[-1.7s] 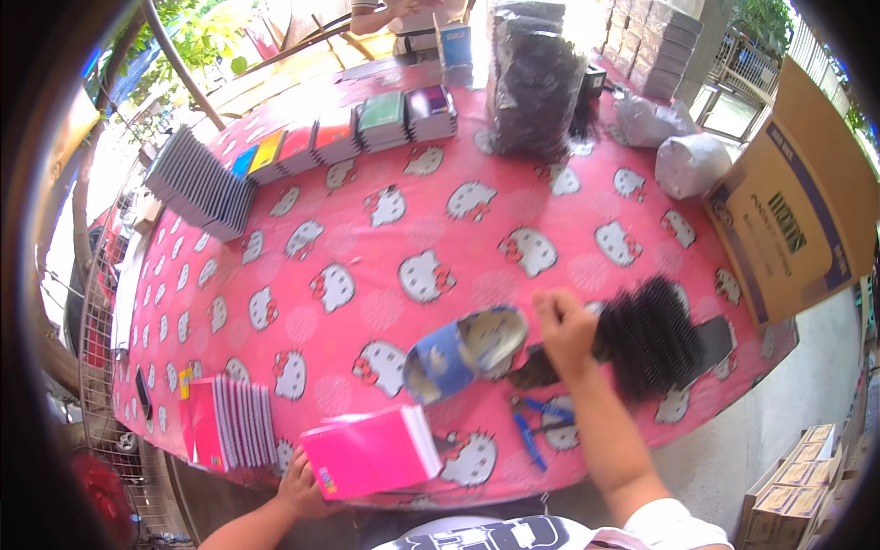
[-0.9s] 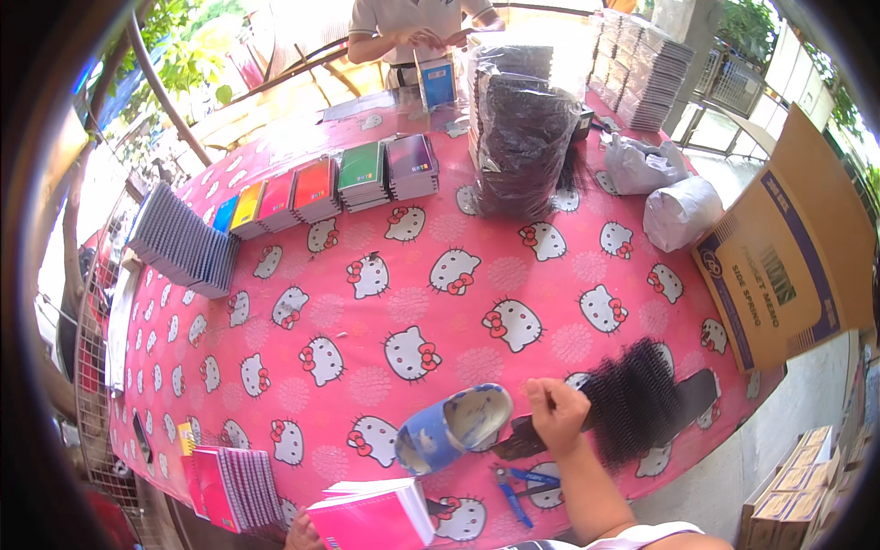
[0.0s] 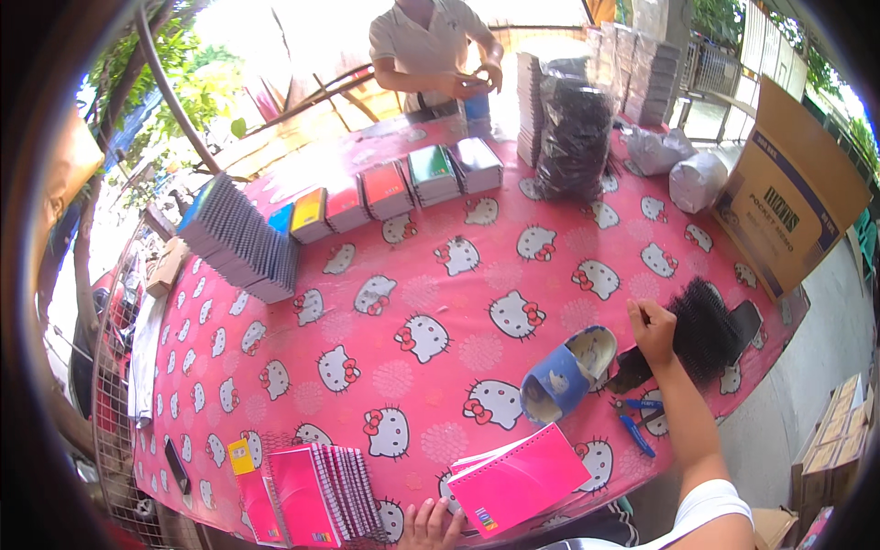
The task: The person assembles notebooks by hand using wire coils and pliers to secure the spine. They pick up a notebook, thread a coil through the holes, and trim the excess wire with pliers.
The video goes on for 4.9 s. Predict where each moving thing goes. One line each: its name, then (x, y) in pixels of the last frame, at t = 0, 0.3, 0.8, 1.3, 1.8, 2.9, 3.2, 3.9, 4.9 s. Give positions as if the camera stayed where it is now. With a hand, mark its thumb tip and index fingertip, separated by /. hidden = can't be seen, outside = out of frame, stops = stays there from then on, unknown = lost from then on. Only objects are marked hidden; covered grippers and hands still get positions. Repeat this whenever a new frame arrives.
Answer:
pink notebook: (520, 480) (520, 480) (520, 480) (520, 480) (517, 461) (490, 465) (508, 479) (500, 468) (501, 469)
black wire coil: hidden hidden hidden hidden hidden hidden hidden (637, 424) (594, 455)
left hand: (460, 543)/(458, 510) outside/(458, 515) outside/(453, 529) (466, 542)/(460, 502) (486, 538)/(456, 497) (515, 498)/(489, 490) (544, 480)/(535, 471) (556, 472)/(538, 454) (542, 471)/(530, 456)
right hand: (631, 303)/(636, 310) (634, 306)/(639, 313) (630, 306)/(634, 310) (541, 506)/(504, 508) (503, 512)/(484, 508) (530, 467)/(539, 448) (658, 335)/(673, 329) (598, 433)/(600, 415) (569, 462)/(580, 451)

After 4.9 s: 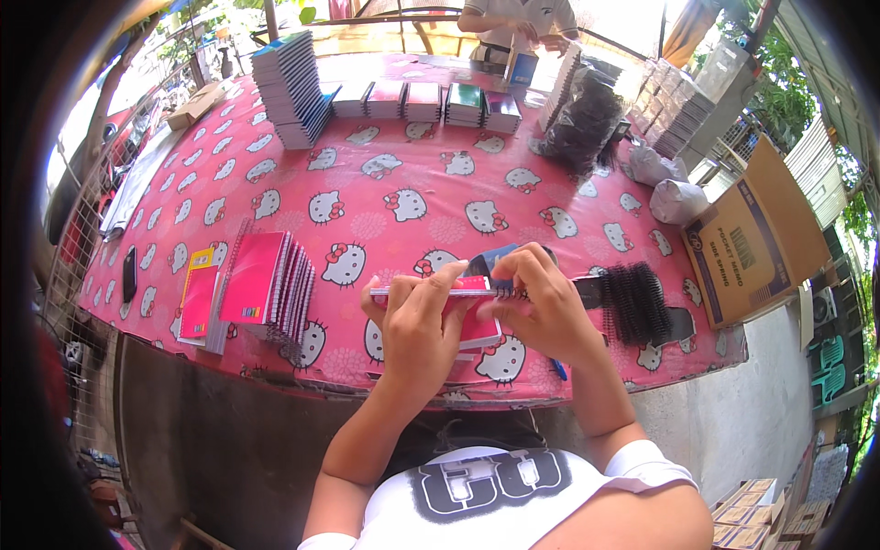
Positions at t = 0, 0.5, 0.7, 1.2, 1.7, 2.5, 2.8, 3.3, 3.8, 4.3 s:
pink notebook: (432, 293) (431, 293) (429, 294) (450, 298) (455, 299) (450, 287) (423, 286) (437, 300) (440, 301) (298, 282)
blue slipper: (503, 263) (503, 263) (503, 263) (618, 248) (474, 232) (473, 249) (492, 265) stops
blue-handled pliers: (558, 366) (558, 366) (558, 366) (558, 366) (558, 366) (558, 366) (551, 336) (501, 364) (499, 367) (544, 324)
black wire coil: (513, 291) (508, 292) (522, 299) (545, 298) (486, 282) (465, 265) (465, 277) (466, 301) (459, 300) (299, 265)
left hand: (466, 301)/(462, 269) (465, 304)/(462, 292) (465, 307)/(459, 296) (478, 301)/(458, 282) (454, 287)/(425, 260) (416, 290)/(402, 262) (458, 350)/(454, 343) (456, 348)/(447, 343) (444, 342)/(436, 337) (237, 289)/(230, 278)
right hand: (491, 289)/(503, 283) (488, 292)/(497, 285) (517, 269)/(517, 256) (553, 263)/(546, 232) (505, 239)/(498, 209) (510, 265)/(513, 237) (547, 346)/(568, 317) (492, 384)/(500, 343) (485, 393)/(498, 348) (535, 342)/(549, 314)

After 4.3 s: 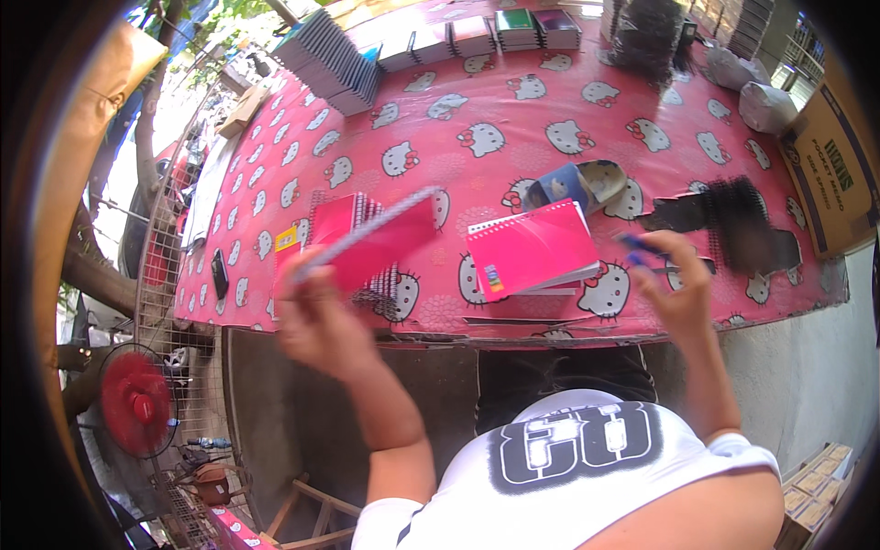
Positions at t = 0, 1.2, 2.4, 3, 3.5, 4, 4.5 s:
pink notebook: (369, 242) (331, 238) stops
pink notebook: (532, 249) (532, 249) (532, 249) (513, 240) (521, 241) (526, 230) (520, 235)
blue-handled pliers: (642, 252) (672, 261) stops
black wire coil: (369, 225) (311, 240) hidden hidden hidden hidden hidden
left hand: (308, 264)/(300, 255) (273, 283)/(309, 259) (365, 283)/(364, 263) (465, 228)/(457, 206) (504, 259)/(448, 214) (549, 236)/(546, 218) (553, 240)/(537, 224)
right hand: (636, 272)/(648, 239) (375, 202)/(340, 188) (515, 291)/(501, 283) (507, 295)/(475, 270) (547, 252)/(560, 222) (696, 208)/(715, 204) (611, 243)/(607, 214)

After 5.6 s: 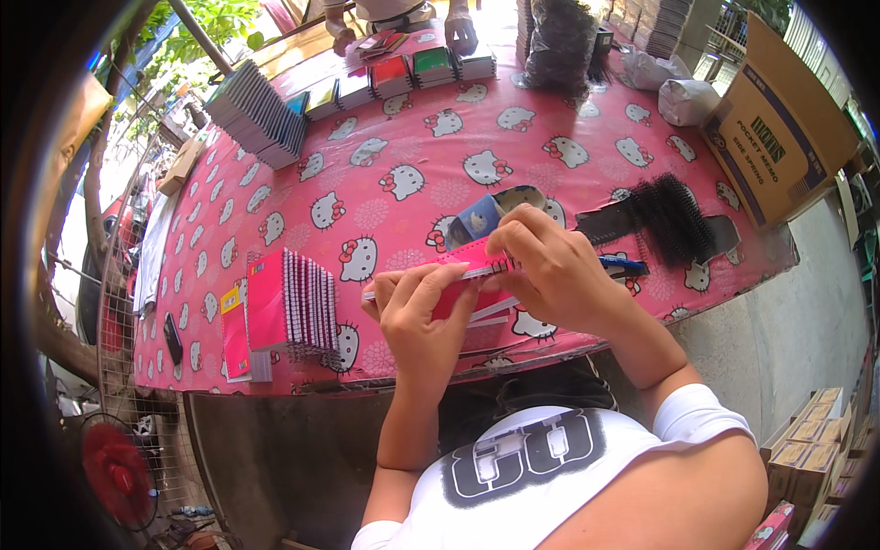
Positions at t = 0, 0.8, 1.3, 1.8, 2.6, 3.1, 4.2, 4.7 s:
pink notebook: (437, 279) (451, 284) (446, 290) (452, 285) (443, 285) (424, 295) (437, 268) (452, 279)
blue slipper: (492, 217) (582, 203) (460, 219) (495, 196) (501, 204) stops
blue-handled pliers: (622, 267) (622, 267) (622, 267) (622, 267) (622, 267) (622, 267) (596, 274) (525, 338)
black wire coil: (520, 263) (546, 261) (501, 266) (490, 259) (451, 269) (418, 276) (469, 257) (483, 278)
left hand: (471, 285)/(460, 266) (474, 281)/(444, 270) (414, 287)/(386, 275) (424, 282)/(406, 275) (428, 283)/(411, 280) (410, 292)/(385, 274) (469, 330)/(457, 323) (481, 325)/(475, 314)
right hand: (492, 275)/(499, 261) (531, 222)/(514, 186) (479, 239)/(467, 206) (532, 192)/(527, 167) (466, 313)/(484, 272) (442, 321)/(460, 280) (601, 291)/(612, 254) (531, 357)/(527, 314)

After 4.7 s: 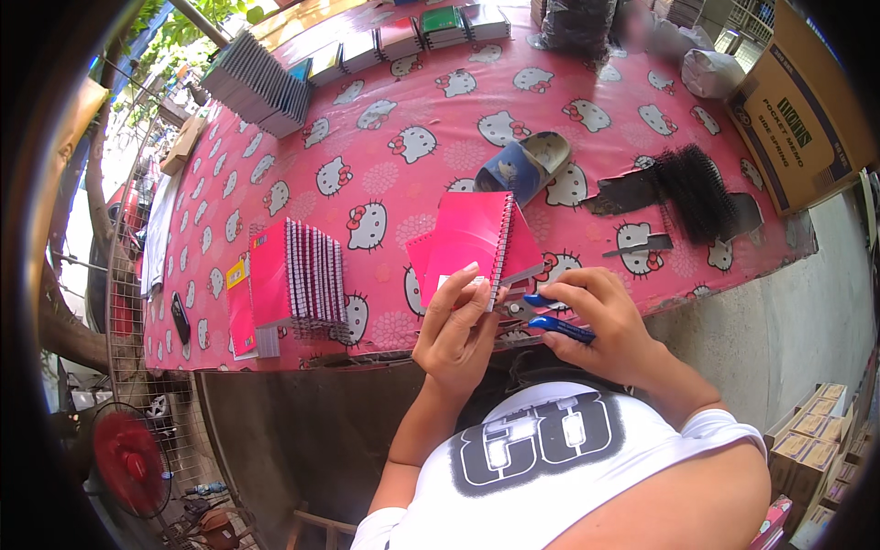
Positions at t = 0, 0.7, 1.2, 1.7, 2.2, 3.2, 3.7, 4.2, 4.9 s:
pink notebook: (467, 247) (264, 283) stops
pink notebook: (514, 252) (514, 252) (514, 252) (472, 242) (466, 249) (454, 246) (455, 254) (461, 255) (456, 262)
blue-handled pliers: (547, 315) (607, 244) (626, 264) stops
black wire coil: (502, 247) (240, 284) (244, 279) (244, 279) hidden hidden hidden hidden hidden
black wire coil: hidden hidden hidden hidden hidden (597, 232) (573, 231) (547, 231) (549, 232)
left hand: (498, 298)/(493, 286) (236, 318)/(242, 326) (242, 339)/(234, 329) (346, 309)/(342, 279) (406, 262)/(377, 228) (495, 242)/(472, 213) (499, 246)/(483, 229) (495, 255)/(483, 232) (494, 260)/(482, 238)
right hand: (551, 333)/(549, 288) (595, 257)/(595, 232) (455, 300)/(444, 293) (450, 288)/(440, 285) (518, 227)/(527, 181) (572, 221)/(559, 196) (549, 234)/(529, 217) (516, 239)/(525, 222) (517, 204)/(513, 184)

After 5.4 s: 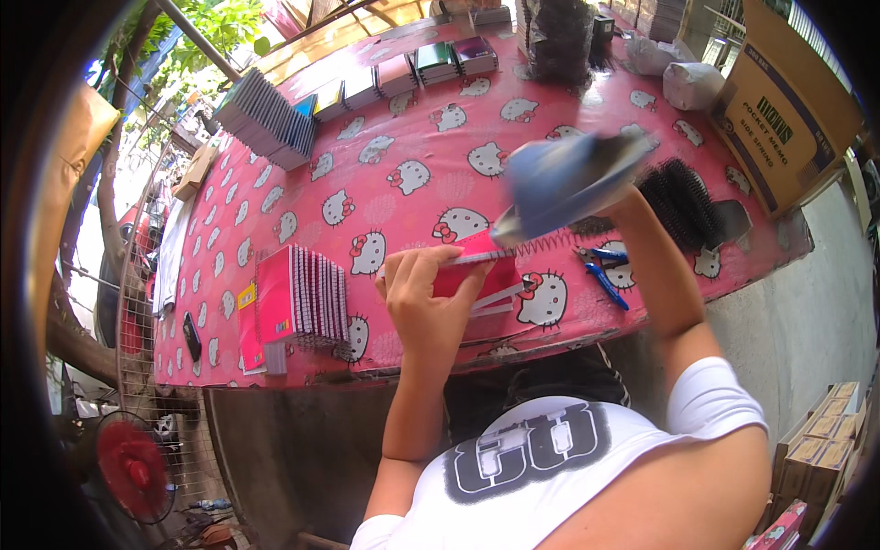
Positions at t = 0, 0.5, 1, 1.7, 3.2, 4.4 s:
blue slipper: (571, 186) (461, 197) (485, 177) (504, 198) stops
blue-handled pliers: (602, 269) (602, 269) (602, 269) (602, 269) (602, 269) (507, 297)
black wire coil: (547, 242) (470, 248) (448, 247) (443, 250) (447, 257) (434, 248)
left hand: (481, 263)/(455, 248) (438, 267)/(407, 250) (403, 281)/(385, 261) (397, 279)/(387, 270) (410, 284)/(390, 269) (407, 289)/(383, 280)
right hand: (539, 192)/(524, 165) (495, 206)/(480, 178) (520, 194)/(510, 165) (492, 231)/(499, 216) (500, 252)/(501, 228) (517, 313)/(523, 265)

